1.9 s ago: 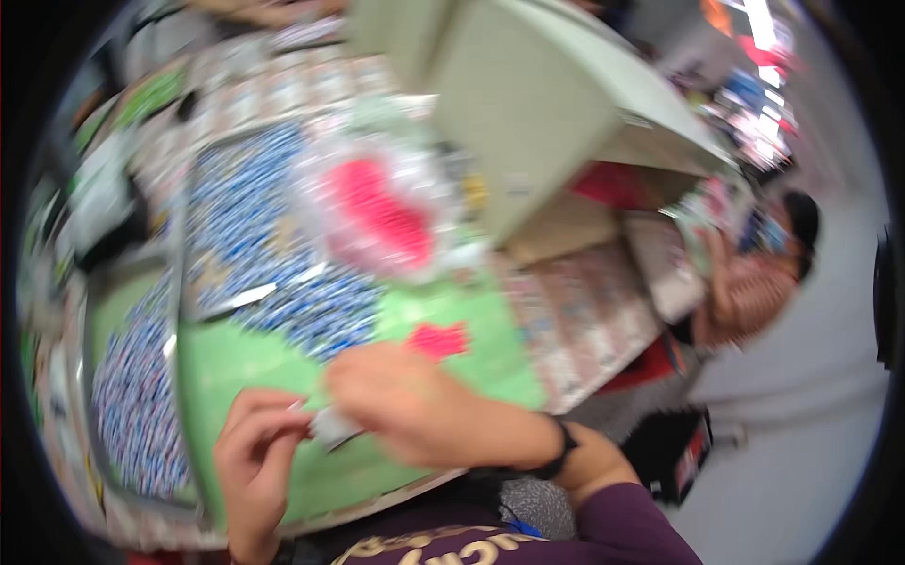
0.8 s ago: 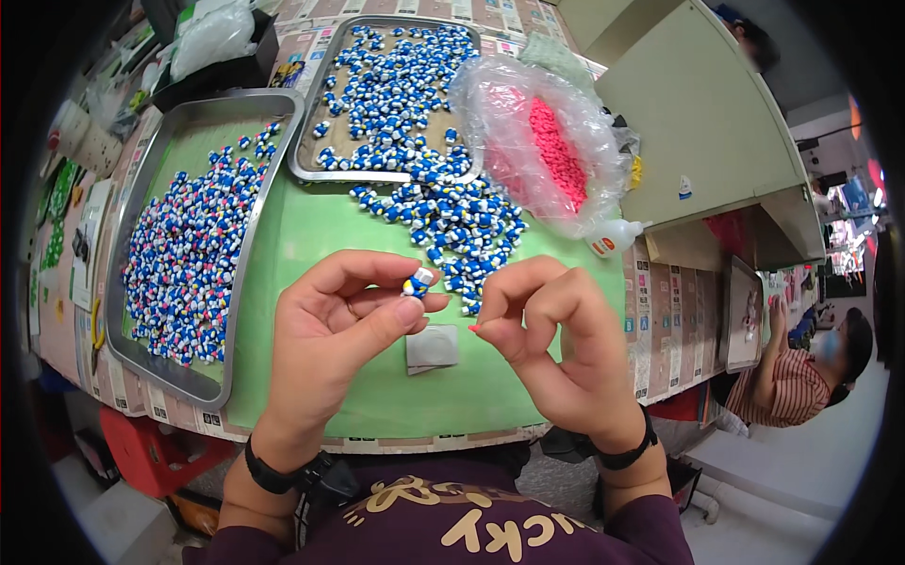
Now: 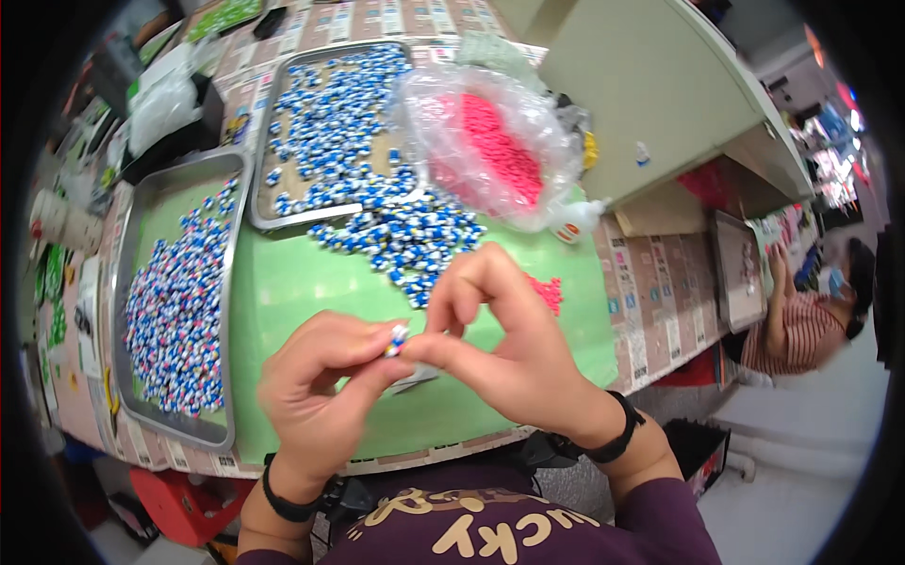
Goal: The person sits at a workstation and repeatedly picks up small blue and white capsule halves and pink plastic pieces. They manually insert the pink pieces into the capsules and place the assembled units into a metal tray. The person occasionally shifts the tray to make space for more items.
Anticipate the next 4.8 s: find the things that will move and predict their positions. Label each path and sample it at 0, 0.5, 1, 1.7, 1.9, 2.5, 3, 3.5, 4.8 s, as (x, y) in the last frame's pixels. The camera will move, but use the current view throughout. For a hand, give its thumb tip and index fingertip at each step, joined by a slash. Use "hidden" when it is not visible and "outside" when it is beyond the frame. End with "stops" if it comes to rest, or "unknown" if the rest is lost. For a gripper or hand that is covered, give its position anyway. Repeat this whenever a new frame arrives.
blue and white capsule toy: (397, 340) (157, 351) hidden hidden hidden hidden hidden hidden hidden
blue and white capsule toy: hidden hidden hidden (336, 263) hidden hidden hidden (327, 330) (395, 322)
small pink plastic piece: hidden hidden hidden hidden (485, 346) (444, 341) (435, 355) hidden (402, 328)
left hand: (402, 364)/(389, 339) (157, 356)/(150, 350) (321, 260)/(319, 237) (348, 271)/(340, 251) (457, 337)/(468, 313) (427, 347)/(435, 338) (378, 333)/(401, 304) (340, 344)/(335, 308) (398, 350)/(382, 324)
right hand: (412, 344)/(463, 317) (539, 290)/(547, 287) (509, 290)/(509, 294) (512, 294)/(524, 293) (486, 339)/(539, 326) (453, 347)/(504, 343) (453, 352)/(472, 352) (441, 357)/(432, 360) (404, 334)/(455, 324)

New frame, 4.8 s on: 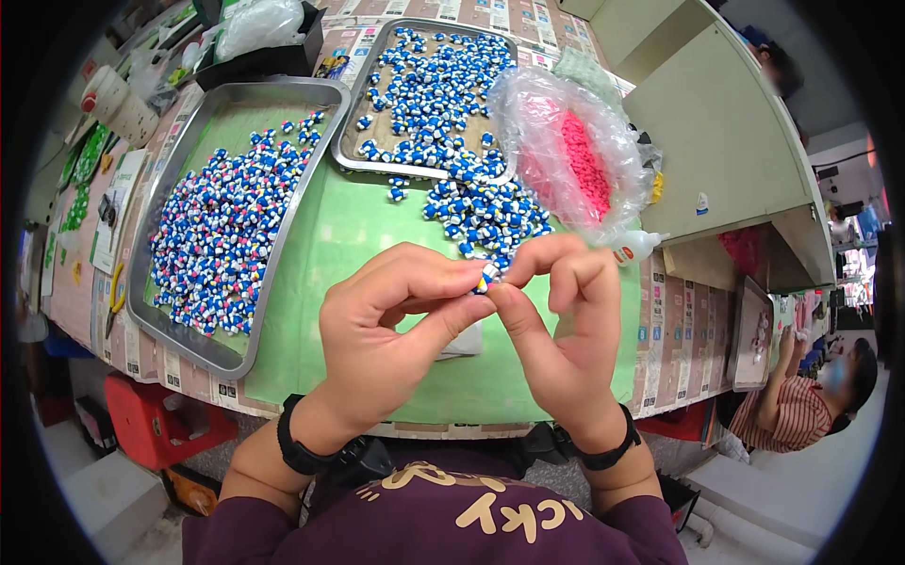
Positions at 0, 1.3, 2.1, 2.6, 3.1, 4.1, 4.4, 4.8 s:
blue and white capsule toy: (397, 194) (391, 198) hidden hidden hidden (455, 277) (475, 271) (476, 281)
small pink plastic piece: hidden hidden (564, 319) (525, 312) (512, 314) (490, 310) (485, 284) hidden
left hand: (477, 306)/(474, 277) (394, 210)/(394, 196) (505, 300)/(520, 294) (511, 317)/(516, 307) (492, 315)/(497, 295) (447, 295)/(456, 256) (468, 293)/(465, 255) (472, 307)/(472, 279)
right hand: (488, 292)/(544, 293) (565, 305)/(564, 305) (574, 314)/(608, 329) (537, 317)/(573, 329) (522, 314)/(557, 316) (502, 305)/(539, 309) (499, 283)/(536, 292) (486, 288)/(527, 288)

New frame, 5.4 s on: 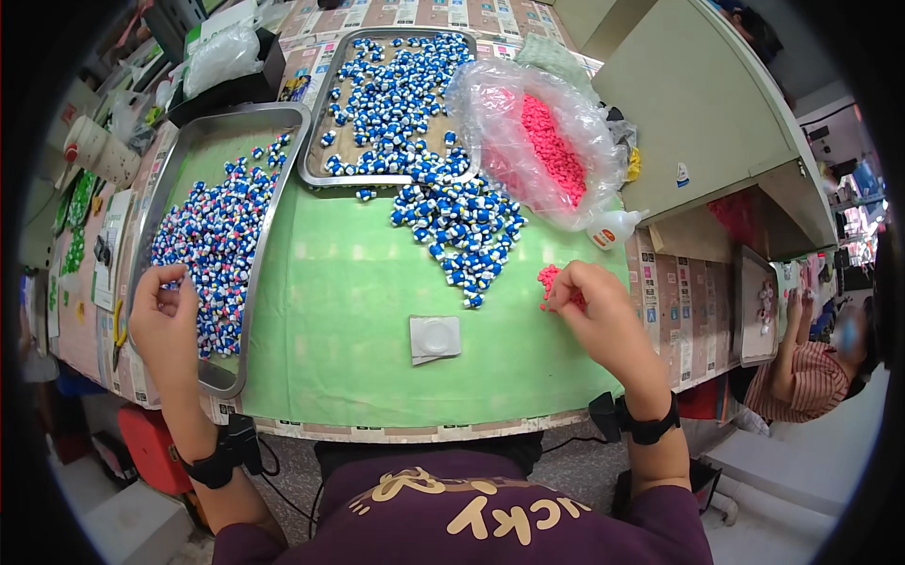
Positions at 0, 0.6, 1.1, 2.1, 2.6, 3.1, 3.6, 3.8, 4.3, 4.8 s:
blue and white capsule toy: (366, 195) (372, 197) (354, 223) (351, 257) (349, 280) (410, 279) (430, 281) (427, 289) hidden hidden
small pink plastic piece: hidden hidden hidden (476, 314) (459, 315) (441, 316) (445, 284) hidden hidden hidden
left hand: (189, 284)/(185, 270) (366, 212)/(365, 195) (354, 236)/(364, 221) (458, 318)/(467, 304) (358, 297)/(363, 257) (407, 297)/(412, 261) (432, 308)/(430, 269) (433, 315)/(431, 281) (196, 270)/(184, 257) (439, 267)/(445, 247)
right hand: (563, 300)/(565, 296) (553, 308)/(550, 309) (553, 317)/(549, 318) (487, 315)/(526, 317) (472, 328)/(462, 328) (456, 312)/(492, 305) (455, 295)/(490, 290) (448, 303)/(489, 295) (563, 279)/(579, 280) (570, 276)/(578, 271)

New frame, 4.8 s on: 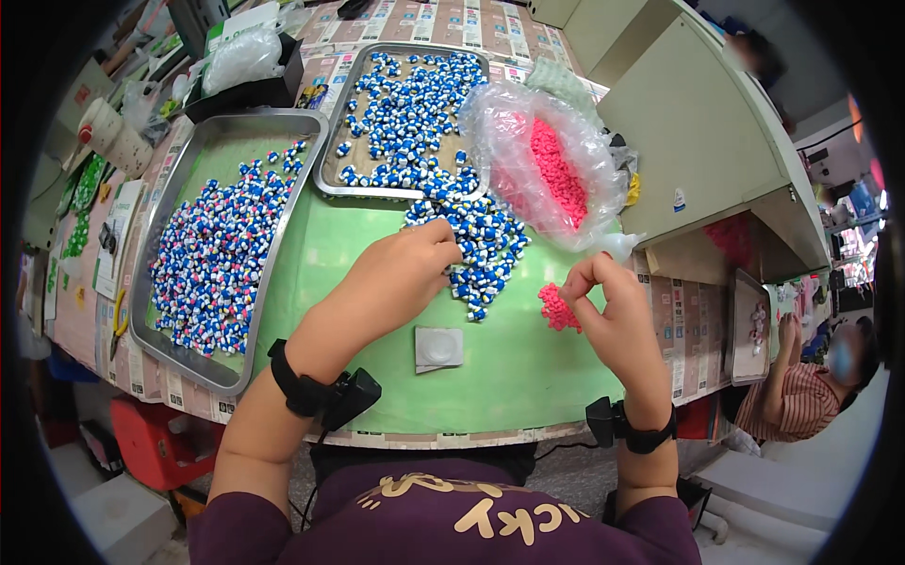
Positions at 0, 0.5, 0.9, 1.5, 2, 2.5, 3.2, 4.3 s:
blue and white capsule toy: hidden (432, 249) (431, 264) (430, 289) (428, 317) (365, 299) (432, 290) (448, 315)
small pink plastic piece: hidden hidden (531, 302) (486, 326) (483, 329) (478, 324) (469, 315) hidden
left hand: (446, 280)/(453, 262) (419, 254)/(427, 244) (416, 284)/(432, 274) (471, 330)/(483, 323) (435, 339)/(429, 274) (369, 319)/(364, 282) (423, 311)/(416, 277) (432, 330)/(429, 307)
right hand: (570, 294)/(577, 290) (553, 312)/(554, 310) (543, 310)/(549, 307) (492, 332)/(525, 344) (492, 331)/(523, 333) (492, 347)/(480, 343) (477, 315)/(520, 321) (471, 316)/(517, 299)

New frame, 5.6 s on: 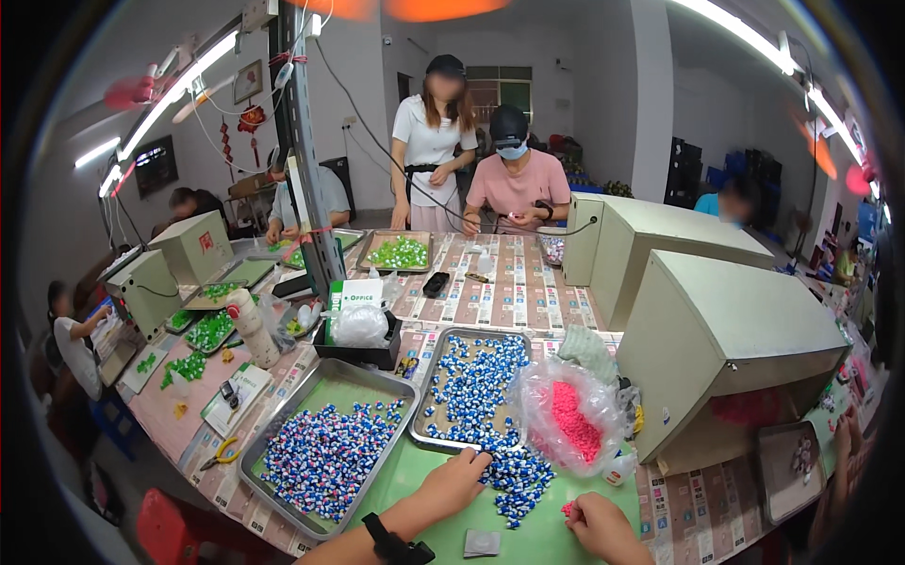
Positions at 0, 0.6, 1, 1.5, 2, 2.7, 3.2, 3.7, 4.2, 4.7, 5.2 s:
blue and white capsule toy: hidden (461, 487) (464, 498) hidden hidden hidden hidden (462, 507) (441, 498) (481, 495) (484, 496)
small pink plastic piece: hidden hidden hidden hidden (502, 513) (495, 519) (513, 506) (506, 528) (497, 519) (487, 510) (487, 498)
left hand: (482, 488)/(486, 463) (467, 497)/(467, 486) (465, 503)/(470, 492) (498, 511)/(511, 510) (495, 514)/(504, 518) (491, 514)/(499, 516) (493, 509)/(505, 495) (465, 515)/(471, 500) (443, 506)/(450, 490) (473, 507)/(475, 487) (484, 511)/(479, 493)
right hand: (573, 519)/(580, 515) (577, 526)/(574, 524) (583, 517)/(582, 515) (529, 517)/(527, 514) (508, 522)/(515, 522) (497, 522)/(507, 518) (522, 510)/(529, 508) (527, 529)/(525, 524) (507, 535)/(498, 533) (495, 513)/(509, 513) (493, 501)/(506, 506)

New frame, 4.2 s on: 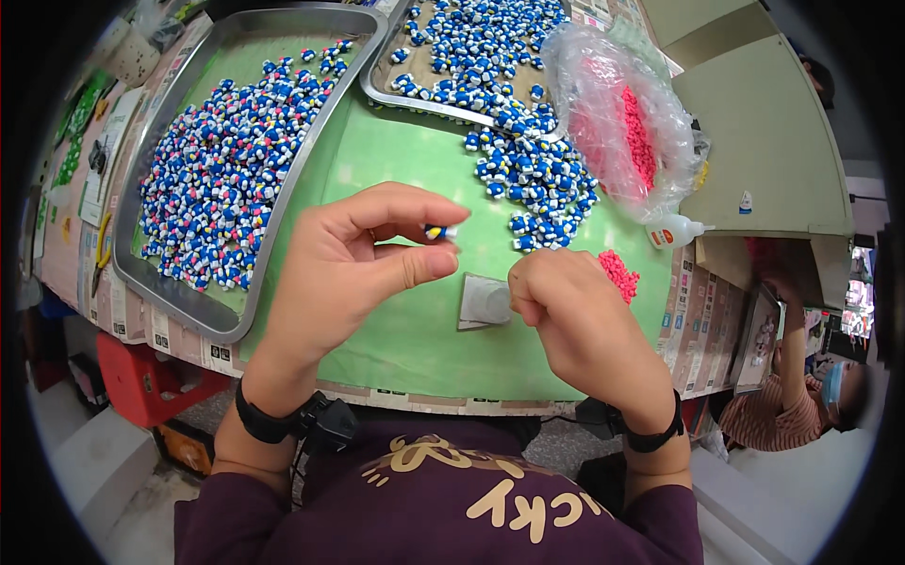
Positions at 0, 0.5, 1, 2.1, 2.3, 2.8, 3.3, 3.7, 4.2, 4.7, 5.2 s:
blue and white capsule toy: (440, 232) (535, 239) (545, 245) hidden hidden hidden hidden hidden hidden hidden hidden
small pink plastic piece: (557, 296) (562, 285) (555, 253) hidden hidden hidden hidden hidden hidden hidden hidden
blue and white capsule toy: hidden hidden hidden hidden hidden (479, 203) (455, 201) (432, 200) (401, 200) (527, 227) (551, 253)
small pink plastic piece: hidden hidden hidden hidden hidden (602, 285) (570, 291) (568, 307) (566, 287) (563, 261) (559, 260)
left hand: (443, 251)/(458, 213) (519, 267)/(520, 216) (540, 278)/(538, 238) (484, 207)/(496, 185) (492, 207)/(497, 189) (478, 206)/(488, 203) (555, 292)/(563, 280) (540, 307)/(559, 287) (403, 221)/(410, 177) (507, 253)/(509, 203) (539, 283)/(550, 248)
right hand: (541, 309)/(536, 309) (571, 291)/(617, 312) (561, 259)/(598, 283) (604, 277)/(604, 279) (606, 284)/(605, 284) (611, 293)/(626, 287) (576, 299)/(612, 308) (577, 307)/(614, 316) (534, 303)/(549, 300) (575, 260)/(645, 271) (563, 263)/(624, 275)

